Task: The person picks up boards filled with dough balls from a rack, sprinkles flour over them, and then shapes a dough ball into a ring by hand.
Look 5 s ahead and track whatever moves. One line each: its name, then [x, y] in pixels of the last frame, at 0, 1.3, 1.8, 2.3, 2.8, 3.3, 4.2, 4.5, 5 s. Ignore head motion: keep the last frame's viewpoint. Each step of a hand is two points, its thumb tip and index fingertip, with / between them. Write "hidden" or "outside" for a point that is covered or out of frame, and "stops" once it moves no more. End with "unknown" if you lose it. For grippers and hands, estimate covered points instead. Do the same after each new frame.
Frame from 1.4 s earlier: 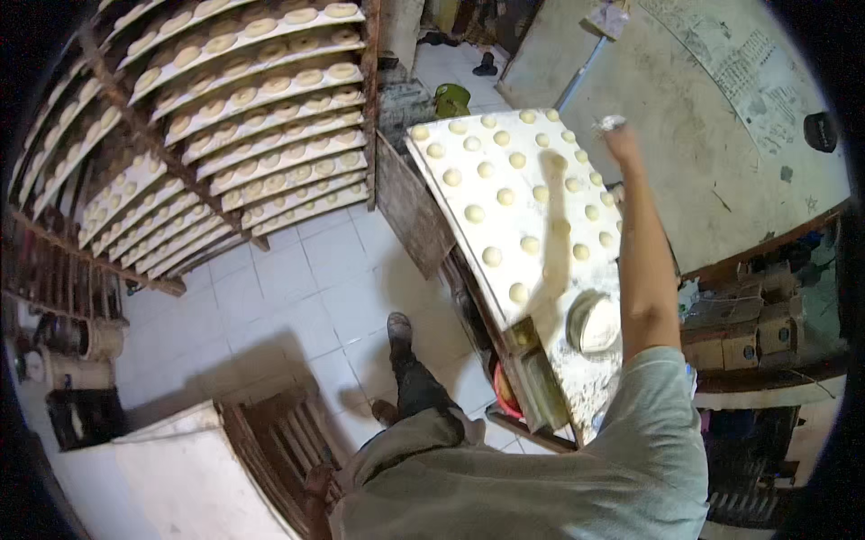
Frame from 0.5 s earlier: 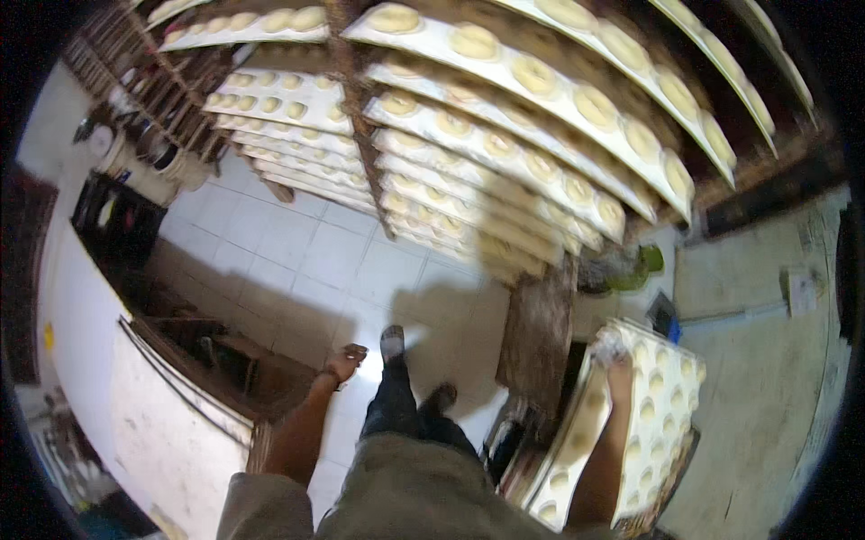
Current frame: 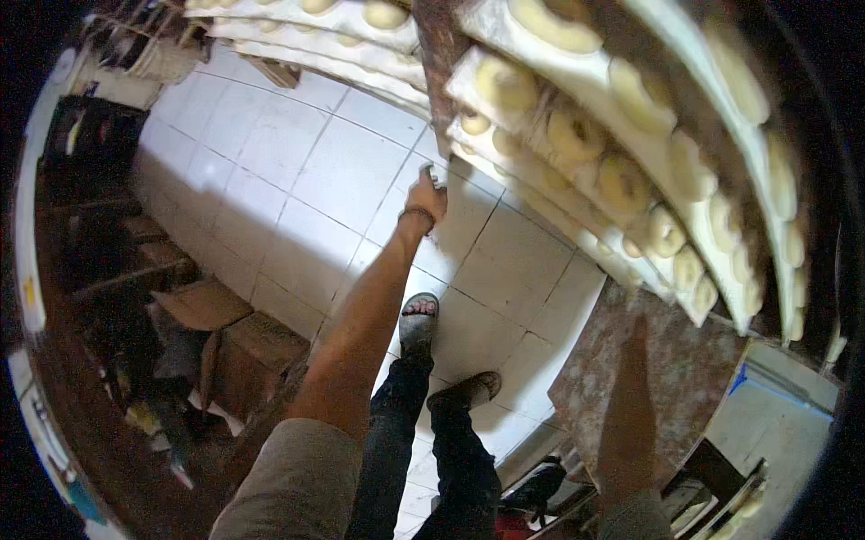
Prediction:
white board of dough balls: [547, 216] [506, 272] [454, 438] [534, 536] outside outside [661, 536] [665, 537] [670, 537]
left hand: [445, 187]/[433, 167] [388, 198]/[406, 211] [244, 408]/[264, 423] [176, 524]/[215, 504] outside unknown
right hand: [620, 313]/[623, 309] [597, 359]/[596, 355] [543, 496]/[541, 487] outside/[588, 539] outside outside outside outside outside

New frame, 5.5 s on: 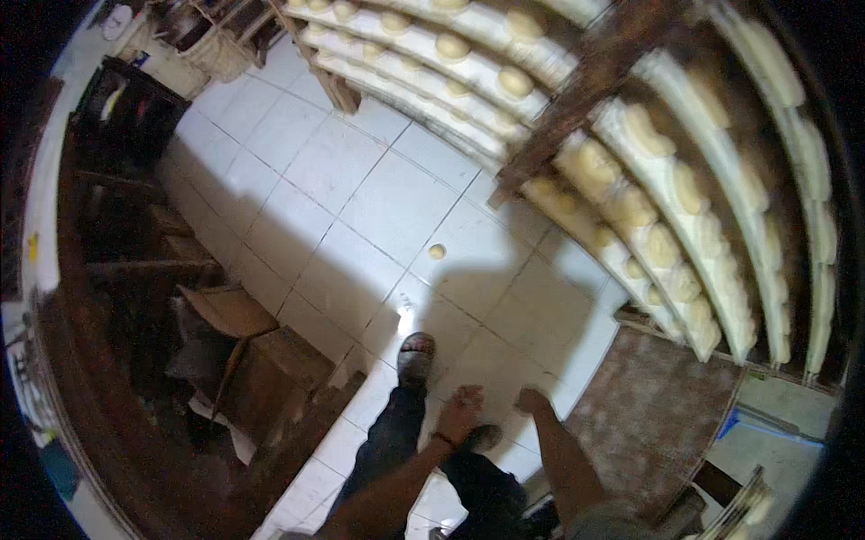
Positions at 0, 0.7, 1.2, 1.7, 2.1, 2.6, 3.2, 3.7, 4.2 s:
round dough ball: [437, 251] [469, 371] [610, 516] outside hidden [760, 504] [752, 513] stops
left hand: [476, 389]/[482, 386] [454, 394]/[457, 392] outside [315, 516]/[323, 490] [475, 452]/[478, 429] [527, 437]/[513, 416] [584, 398]/[571, 387] [548, 387]/[534, 378] [430, 503]/[426, 478]
right hand: [502, 401]/[507, 398] [452, 376]/[456, 367] [601, 501]/[601, 484] outside/[642, 531] unknown

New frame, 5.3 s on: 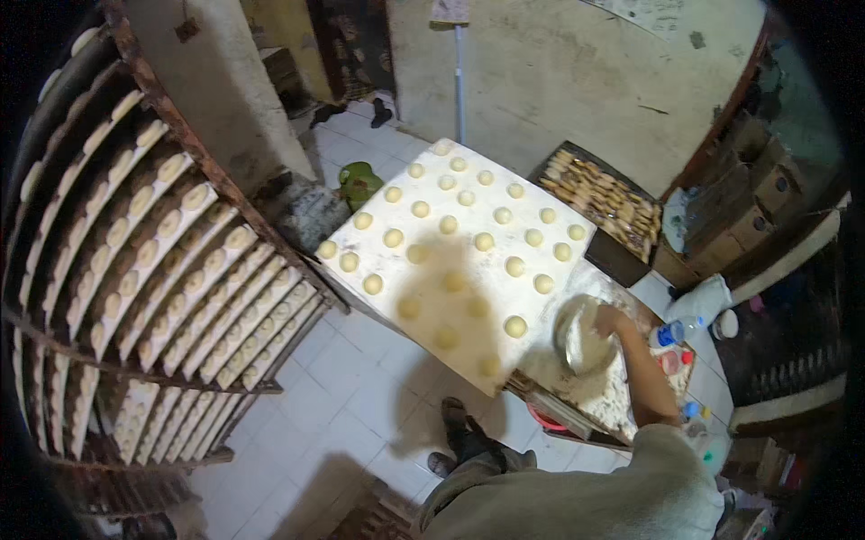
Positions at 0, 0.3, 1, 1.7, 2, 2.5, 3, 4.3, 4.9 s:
white board of dough balls: [286, 343] [286, 343] [286, 343] [286, 343] [286, 343] [286, 343] [286, 343] [287, 373] [314, 430]
left hand: [360, 524]/[363, 521] [361, 526]/[364, 521] [380, 530]/[381, 528] [343, 514]/[351, 511] [340, 504]/[348, 501] [319, 465]/[325, 458] [271, 412]/[270, 411] [234, 432]/[249, 421] [278, 528]/[293, 513]
right hand: [568, 332]/[571, 323] [563, 332]/[569, 329] [425, 231]/[427, 221] [380, 157]/[382, 157] [408, 139]/[409, 137] [377, 181]/[381, 168] [322, 322]/[325, 324] [349, 292]/[353, 296] [409, 366]/[407, 365]

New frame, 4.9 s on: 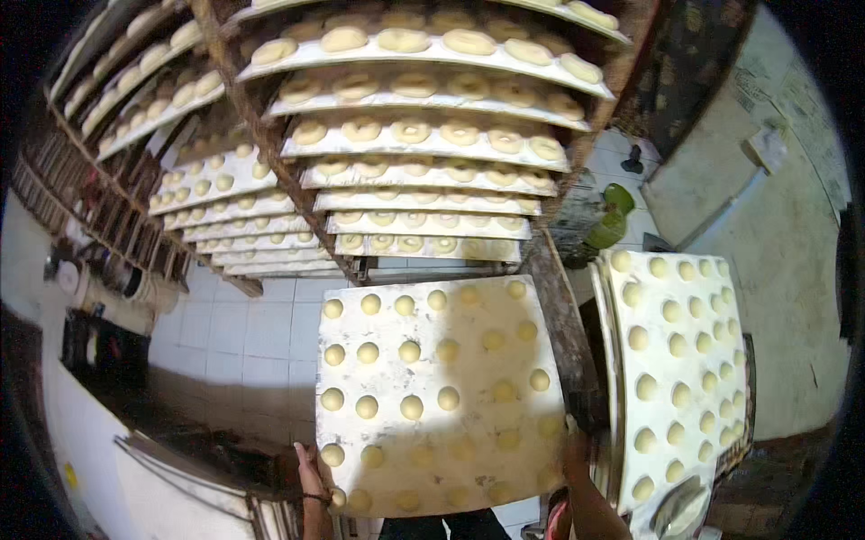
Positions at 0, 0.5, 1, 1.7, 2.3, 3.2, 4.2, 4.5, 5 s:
white board of dough balls: [435, 398] [445, 391] [586, 411] [687, 372] [668, 375] [666, 367] stops
left hand: [291, 445]/[318, 440] [249, 447]/[286, 433] [304, 409]/[354, 390] [668, 234]/[656, 261] [647, 247]/[642, 256] [422, 320]/[419, 319] [366, 498]/[368, 494] [359, 482]/[361, 477] [349, 528]/[351, 525]
right hand: [568, 425]/[563, 421] [586, 427]/[579, 423] [654, 500]/[646, 492] [651, 514]/[643, 509] [663, 497]/[656, 494] [667, 511]/[669, 508] [794, 339]/[790, 341] [776, 398]/[771, 402] [661, 493]/[669, 492]

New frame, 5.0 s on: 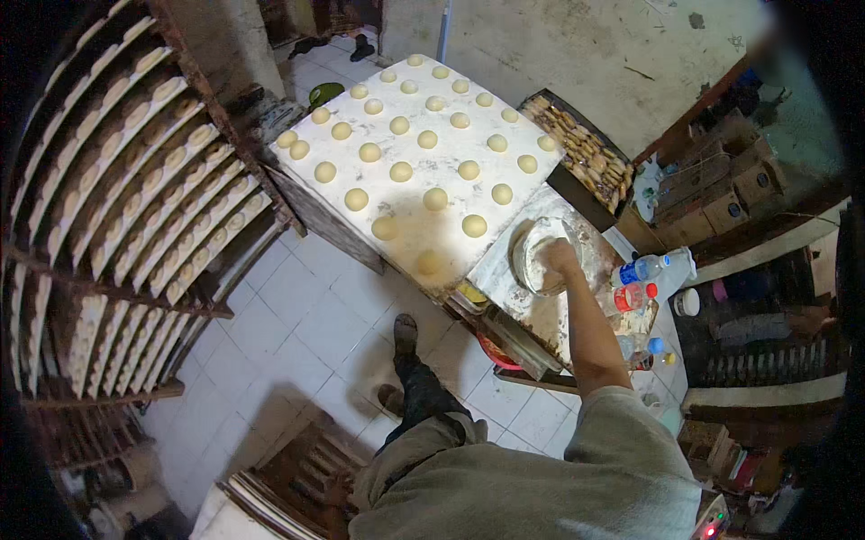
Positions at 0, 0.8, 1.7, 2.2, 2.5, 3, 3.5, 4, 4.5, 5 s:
left hand: [334, 474]/[336, 472] [346, 477]/[343, 479] [323, 402]/[326, 399] [263, 308]/[270, 305] [236, 295]/[242, 295] [230, 292]/[237, 292] [226, 282]/[231, 281] [263, 495]/[271, 498] [297, 363]/[306, 361] [292, 215]/[296, 207]
right hand: [531, 253]/[544, 247] [404, 90]/[412, 88] [405, 28]/[403, 29] [301, 123]/[310, 119] [279, 162]/[282, 147] [335, 214]/[360, 192] [379, 304]/[415, 301] outside outside [310, 514]/[317, 514]

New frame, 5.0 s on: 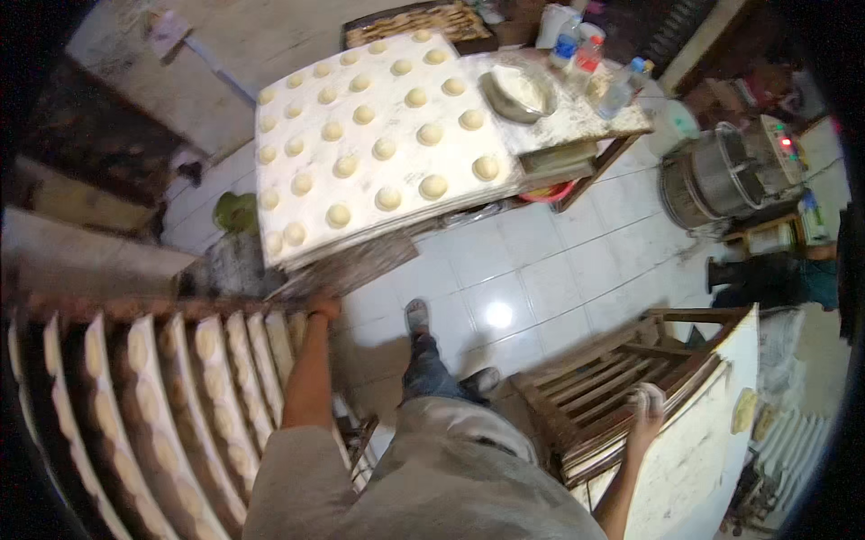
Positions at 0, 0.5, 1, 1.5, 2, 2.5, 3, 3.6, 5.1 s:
brown wooden board: [354, 267] [393, 283] [444, 302] [617, 125] [390, 183] [315, 170] [367, 157] [373, 170] [367, 152]
left hand: [333, 293]/[324, 288] [330, 291]/[330, 285] [436, 313]/[442, 306] [426, 68]/[422, 43] [211, 234]/[216, 233] [178, 214]/[178, 214] [240, 165]/[231, 178] [246, 164]/[250, 186] [250, 153]/[225, 159]
right hand: [640, 393]/[640, 389] [539, 440]/[544, 435] [528, 404]/[524, 399] [715, 332]/[725, 327] [570, 219]/[569, 208] [420, 97]/[437, 111] [464, 91]/[475, 104] [457, 72]/[477, 104] [455, 139]/[493, 130]

